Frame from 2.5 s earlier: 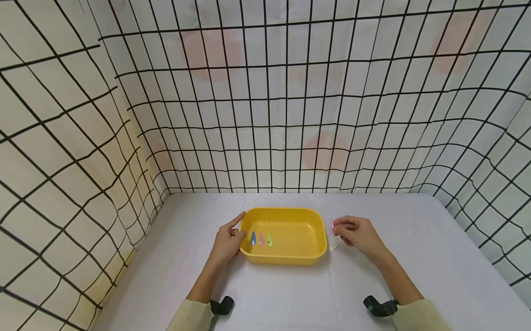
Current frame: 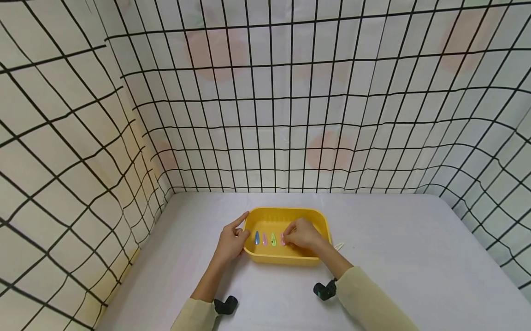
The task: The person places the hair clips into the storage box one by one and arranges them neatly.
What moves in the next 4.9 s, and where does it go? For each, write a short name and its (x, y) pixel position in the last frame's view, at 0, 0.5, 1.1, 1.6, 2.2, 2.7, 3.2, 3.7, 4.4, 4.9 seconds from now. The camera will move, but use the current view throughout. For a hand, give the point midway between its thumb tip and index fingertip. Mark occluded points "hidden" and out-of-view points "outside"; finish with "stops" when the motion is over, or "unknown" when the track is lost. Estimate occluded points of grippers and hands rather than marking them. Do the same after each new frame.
right hand: (287, 238) (287, 238) (293, 229) (313, 222) (336, 227) (345, 241) (343, 245) (344, 245) (350, 245) (350, 237)

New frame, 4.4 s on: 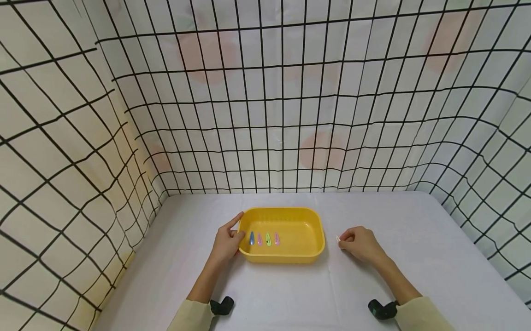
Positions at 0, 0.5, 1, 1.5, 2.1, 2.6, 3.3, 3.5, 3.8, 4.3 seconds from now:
white hair clip: (339, 239) (340, 236) (332, 223) (316, 218) (300, 217) (290, 221) (284, 229) (285, 233) (285, 236) (284, 239)
right hand: (343, 243) (343, 235) (336, 222) (321, 218) (305, 218) (295, 221) (289, 230) (289, 234) (289, 237) (289, 239)

